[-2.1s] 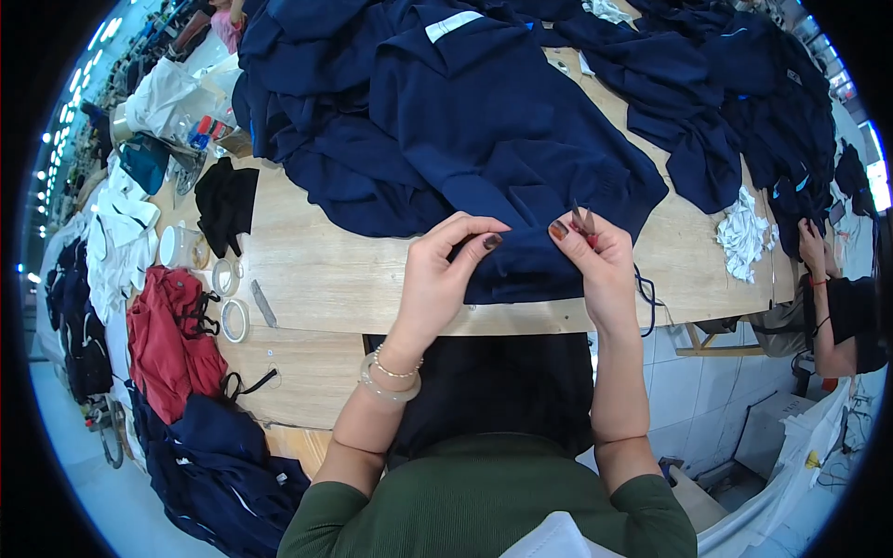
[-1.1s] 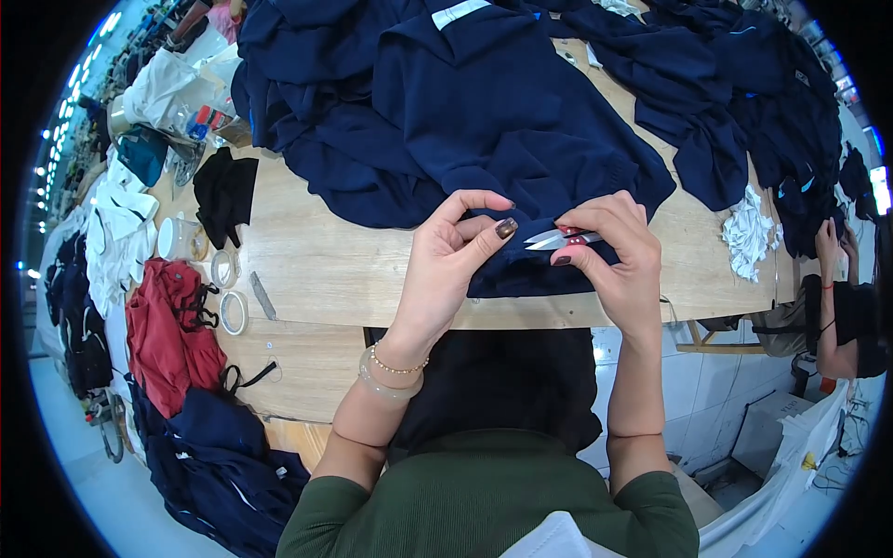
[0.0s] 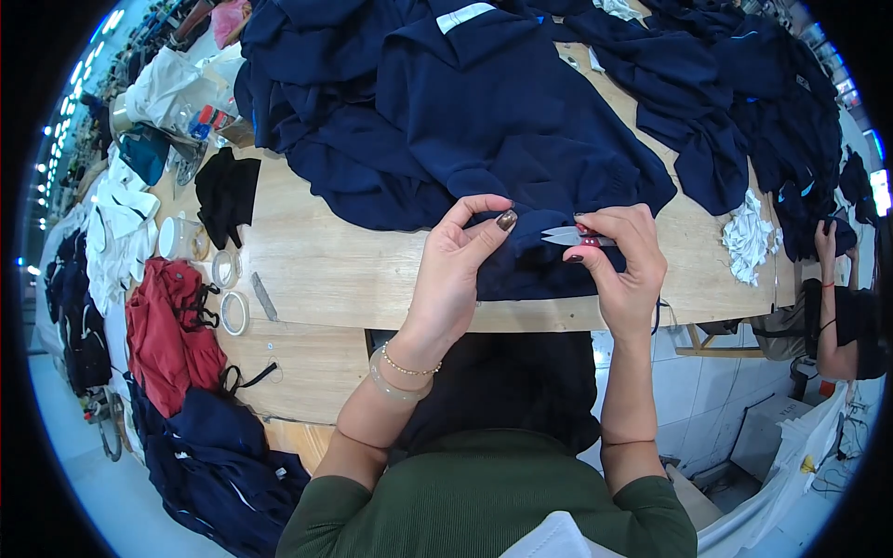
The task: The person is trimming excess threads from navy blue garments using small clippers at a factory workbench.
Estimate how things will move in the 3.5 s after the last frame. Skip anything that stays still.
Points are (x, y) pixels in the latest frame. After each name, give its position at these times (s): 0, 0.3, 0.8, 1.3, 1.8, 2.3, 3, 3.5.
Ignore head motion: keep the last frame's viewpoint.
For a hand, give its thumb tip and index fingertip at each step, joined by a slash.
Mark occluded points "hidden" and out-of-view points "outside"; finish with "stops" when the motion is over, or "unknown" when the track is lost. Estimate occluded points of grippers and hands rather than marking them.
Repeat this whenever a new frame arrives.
red-handled thread clippers: (575, 236) (599, 220) (636, 252) (680, 217) (661, 234) (700, 224) (842, 307) (690, 215)
navy blue track pants: (516, 153) (521, 152) (520, 161) (530, 173) (529, 170) (541, 166) (613, 229) (526, 221)
left hand: (507, 221)/(508, 202) (511, 220)/(514, 200) (437, 241)/(437, 222) (569, 396)/(583, 376) (444, 147)/(427, 136) (430, 129)/(406, 115) (160, 175)/(169, 165) (399, 180)/(392, 174)
right hand: (562, 250)/(582, 224) (567, 240)/(584, 202) (612, 252)/(618, 243) (659, 217)/(673, 218) (638, 226)/(633, 232) (674, 210)/(672, 214) (830, 257)/(826, 260) (692, 208)/(689, 202)

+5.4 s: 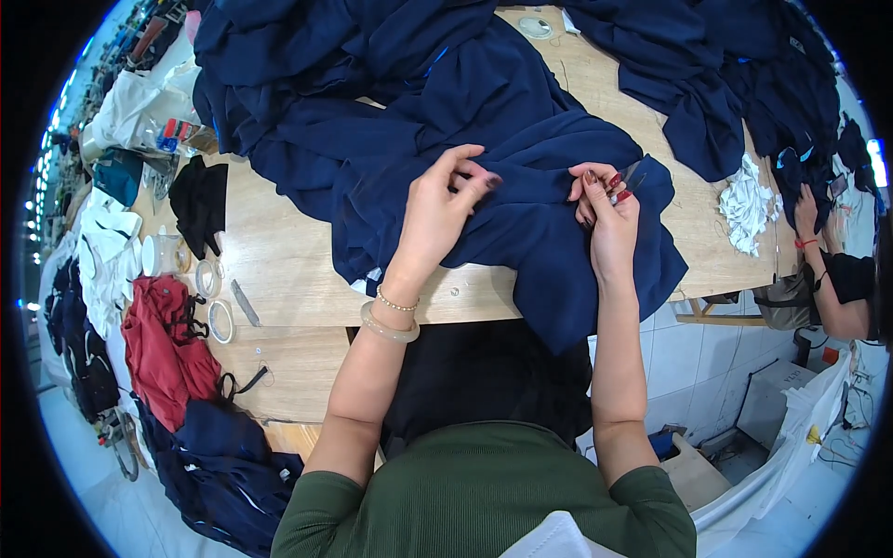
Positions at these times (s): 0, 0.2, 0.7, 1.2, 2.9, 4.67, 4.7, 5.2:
red-handled thread clippers: (622, 186) (623, 185) (588, 194) (676, 191) hidden (645, 165) (649, 164) (748, 174)
navy blue track pants: (516, 209) (519, 210) (490, 205) (494, 207) hidden (507, 164) (511, 161) (564, 165)
left hand: (485, 176)/(486, 159) (505, 194)/(507, 166) (287, 159)/(311, 151) (323, 216)/(330, 212) (437, 210)/(444, 185) (583, 215)/(595, 187) (584, 216)/(599, 192) (479, 160)/(475, 150)
right hand: (590, 174)/(572, 171) (589, 174)/(572, 171) (570, 179)/(567, 172) (662, 172)/(653, 169) unknown

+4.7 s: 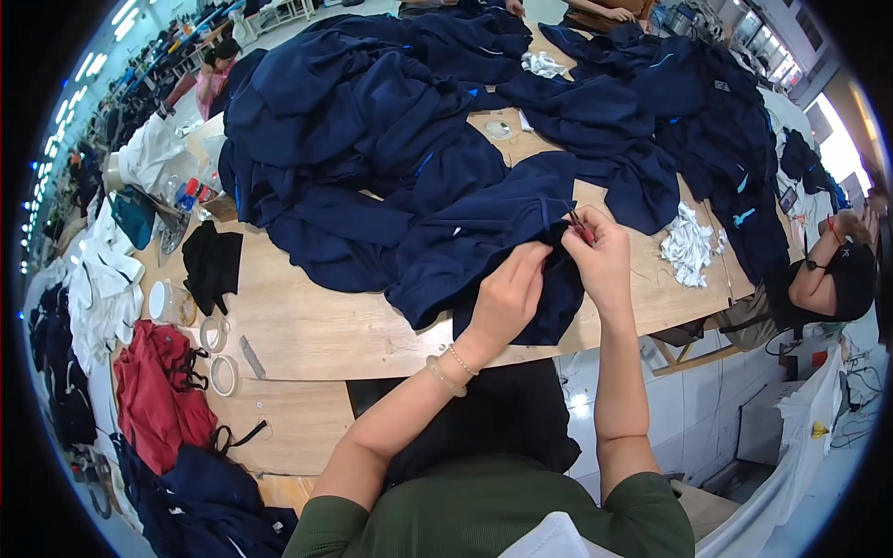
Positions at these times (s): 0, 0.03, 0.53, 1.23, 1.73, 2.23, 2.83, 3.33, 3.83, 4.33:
red-handled thread clippers: (582, 227) (585, 226) (658, 213) (628, 206) (524, 291) (767, 251) (723, 228) (646, 122) hidden hidden
navy blue track pants: (481, 244) (484, 242) (527, 242) (519, 242) (491, 236) (545, 235) (508, 243) (544, 215) (617, 86) (600, 136)
left hand: (540, 272)/(546, 249) (540, 273)/(549, 253) (459, 243)/(456, 235) (459, 269)/(468, 252) (410, 162)/(416, 156) (332, 166)/(327, 157) (496, 276)/(471, 161) (446, 262)/(434, 206) (395, 312)/(400, 299) (429, 202)/(407, 187)
right hand: (569, 232)/(570, 230) (569, 232)/(570, 231) (636, 206)/(638, 198) (622, 203)/(625, 186) (533, 287)/(521, 278) (742, 239)/(756, 234) (646, 257)/(673, 136) (622, 131)/(637, 118) (684, 95)/(689, 83) (558, 233)/(560, 214)

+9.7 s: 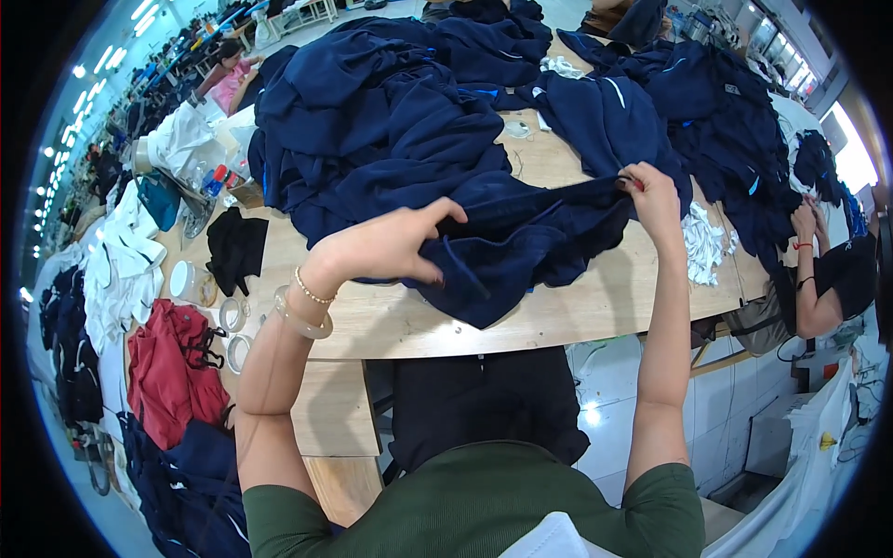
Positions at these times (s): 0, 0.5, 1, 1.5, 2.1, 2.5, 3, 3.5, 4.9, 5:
red-handled thread clippers: (633, 183) (615, 210) (613, 235) (695, 180) (610, 248) (551, 290) (827, 245) hidden (517, 266) (553, 257)
navy blue track pants: (509, 237) (501, 244) (499, 256) (514, 205) (498, 237) (502, 255) (537, 258) (518, 299) (484, 327) (486, 326)
left hand: (442, 276)/(460, 221) (443, 275)/(481, 251) (458, 295)/(454, 295) (444, 191)/(430, 175) (378, 249)/(377, 244) (447, 268)/(435, 264) (296, 284)/(276, 258) (317, 316)/(309, 309) (482, 273)/(483, 260) (479, 276)/(480, 263)
right hand: (624, 181)/(623, 173) (609, 214)/(610, 205) (606, 240)/(605, 232) (671, 174)/(669, 168) (647, 178)/(644, 181) (534, 307)/(522, 277) (799, 244)/(791, 229) (656, 121)/(644, 116) (513, 269)/(508, 260) (545, 259)/(546, 241)

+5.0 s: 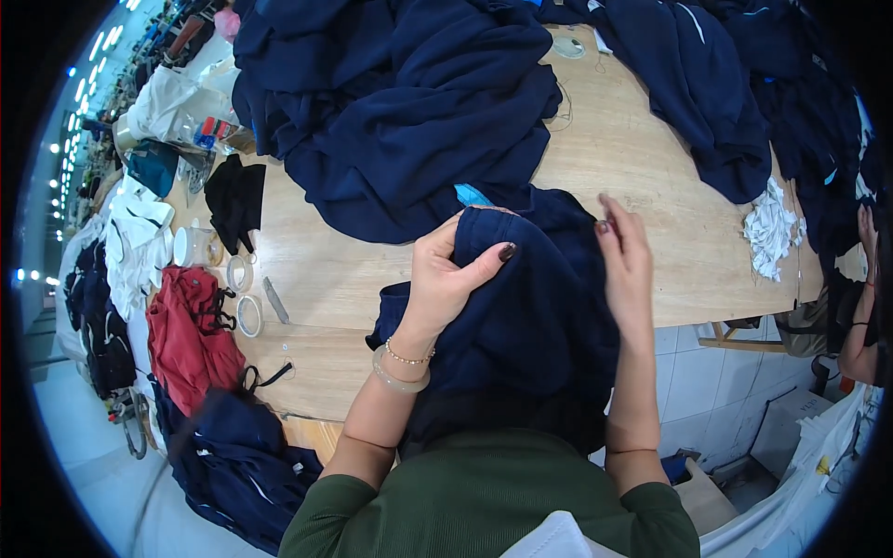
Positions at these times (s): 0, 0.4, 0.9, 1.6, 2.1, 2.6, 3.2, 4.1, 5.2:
red-handled thread clippers: (608, 223) (574, 276) (557, 278) (562, 281) (593, 240) (600, 231) (568, 242) (545, 237) (520, 220)
left hand: (510, 253)/(513, 233) (503, 261)/(505, 244) (506, 268)/(511, 248) (511, 274)/(516, 250) (503, 270)/(513, 244) (506, 277)/(518, 249) (511, 275)/(522, 247) (511, 265)/(513, 242) (492, 240)/(480, 208)
right hand: (598, 226)/(601, 200) (562, 282)/(576, 261) (545, 284)/(559, 265) (554, 286)/(561, 265) (571, 251)/(582, 222) (570, 214)/(572, 215) (537, 226)/(542, 219) (547, 250)/(545, 210) (517, 235)/(517, 203)

